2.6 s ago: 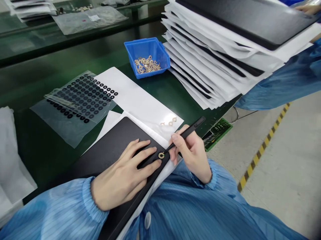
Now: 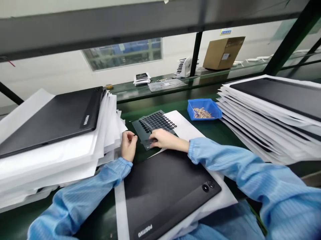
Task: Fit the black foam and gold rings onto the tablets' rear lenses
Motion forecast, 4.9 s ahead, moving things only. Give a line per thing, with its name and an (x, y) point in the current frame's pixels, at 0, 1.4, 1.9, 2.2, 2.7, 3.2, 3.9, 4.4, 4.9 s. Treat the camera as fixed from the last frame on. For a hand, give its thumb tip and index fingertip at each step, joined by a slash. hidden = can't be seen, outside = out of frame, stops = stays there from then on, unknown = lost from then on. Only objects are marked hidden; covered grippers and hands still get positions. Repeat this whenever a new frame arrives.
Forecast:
black tweezers: hidden (155, 129) (162, 129) (171, 126) (219, 171) (217, 171) (253, 174) (248, 182) (247, 182)
left hand: (136, 136)/(132, 136) (154, 137)/(155, 136) (154, 136)/(154, 137) (149, 133)/(141, 134) (194, 184)/(193, 191) (193, 186)/(193, 193) (198, 193)/(211, 186) stops
right hand: (152, 144)/(152, 143) (156, 134)/(160, 137) (158, 133)/(159, 135) (163, 132)/(166, 134) (215, 182)/(217, 186) (216, 184)/(216, 187) (241, 157)/(232, 180) (229, 170)/(232, 183) (226, 170)/(232, 184)

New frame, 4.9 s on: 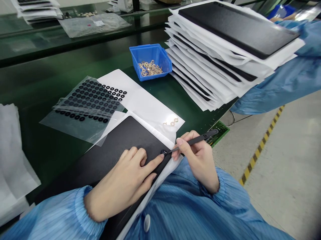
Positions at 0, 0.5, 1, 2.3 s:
black tweezers: (193, 141) (194, 141) (181, 58) (127, 92)
left hand: (153, 172)/(164, 156) (153, 171)/(161, 158) (153, 171)/(155, 158) (149, 169)/(153, 159)
right hand: (175, 138)/(181, 146) (174, 139)/(181, 147) (158, 63)/(164, 70) (126, 103)/(137, 104)

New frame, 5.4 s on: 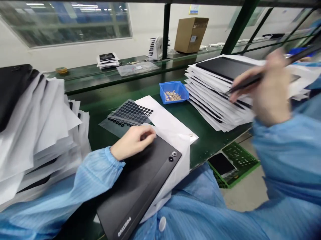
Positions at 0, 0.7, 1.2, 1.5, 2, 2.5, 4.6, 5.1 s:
black tweezers: hidden (208, 128) (211, 130) (197, 140) (196, 139) (196, 141) hidden hidden
small gold ring: hidden (189, 138) (189, 141) (176, 153) (175, 153) (175, 153) hidden hidden
left hand: (157, 136)/(155, 140) (183, 143)/(181, 146) (184, 142)/(184, 145) (166, 149)/(173, 149) (164, 165)/(175, 162) (164, 165)/(174, 162) unknown

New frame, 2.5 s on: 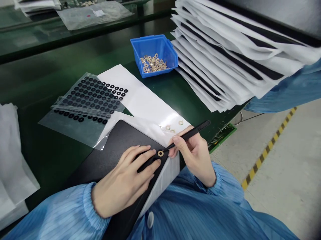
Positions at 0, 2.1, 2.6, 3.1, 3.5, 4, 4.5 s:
black tweezers: (188, 136) hidden hidden (187, 157) (206, 152) (161, 26) (100, 96)
small gold ring: (160, 153) hidden hidden (162, 159) (166, 165) hidden hidden

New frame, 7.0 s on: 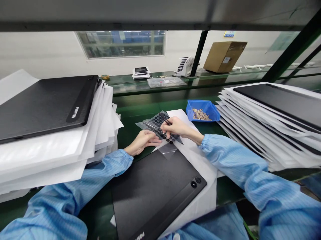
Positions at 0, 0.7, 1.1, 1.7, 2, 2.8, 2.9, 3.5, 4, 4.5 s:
black tweezers: (168, 123) (207, 166) (205, 167) (229, 160) (231, 175) (229, 174) (229, 173) (209, 118) (204, 103) (203, 102)
left hand: (159, 136)/(155, 136) (184, 179)/(175, 183) (183, 178)/(174, 182) (185, 179)/(183, 183) (189, 182)/(198, 180) (188, 183)/(194, 182) stops
right hand: (162, 130)/(164, 133) (202, 178)/(204, 183) (201, 179)/(202, 183) (211, 158)/(211, 172) (217, 167)/(216, 180) (208, 165)/(215, 176) (208, 163)/(216, 174) (198, 123)/(203, 125) (198, 104)/(198, 105) (196, 105)/(198, 105)

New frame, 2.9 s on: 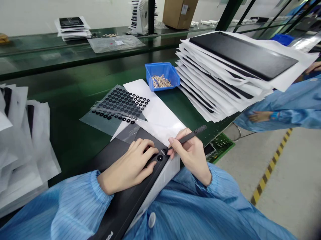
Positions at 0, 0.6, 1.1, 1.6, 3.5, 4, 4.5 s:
black tweezers: (187, 138) (167, 83) (162, 64) (160, 64) (243, 152) (230, 124) (217, 97)
black Positivo tablet: (123, 179) (123, 179) (123, 179) (123, 179) (165, 187) (160, 183) (156, 179)
white protective wrap sheet: (167, 167) (167, 167) (167, 167) (167, 167) (117, 165) (185, 173) (108, 190)
left hand: (153, 160)/(158, 156) (154, 160)/(158, 158) (152, 160)/(158, 157) (152, 161)/(158, 157) (126, 180)/(123, 170) (154, 144)/(150, 138) (118, 147)/(119, 142)
right hand: (167, 136)/(177, 142) (156, 91)/(161, 93) (156, 67)/(156, 69) (153, 70)/(156, 69) (223, 148)/(210, 138) unknown

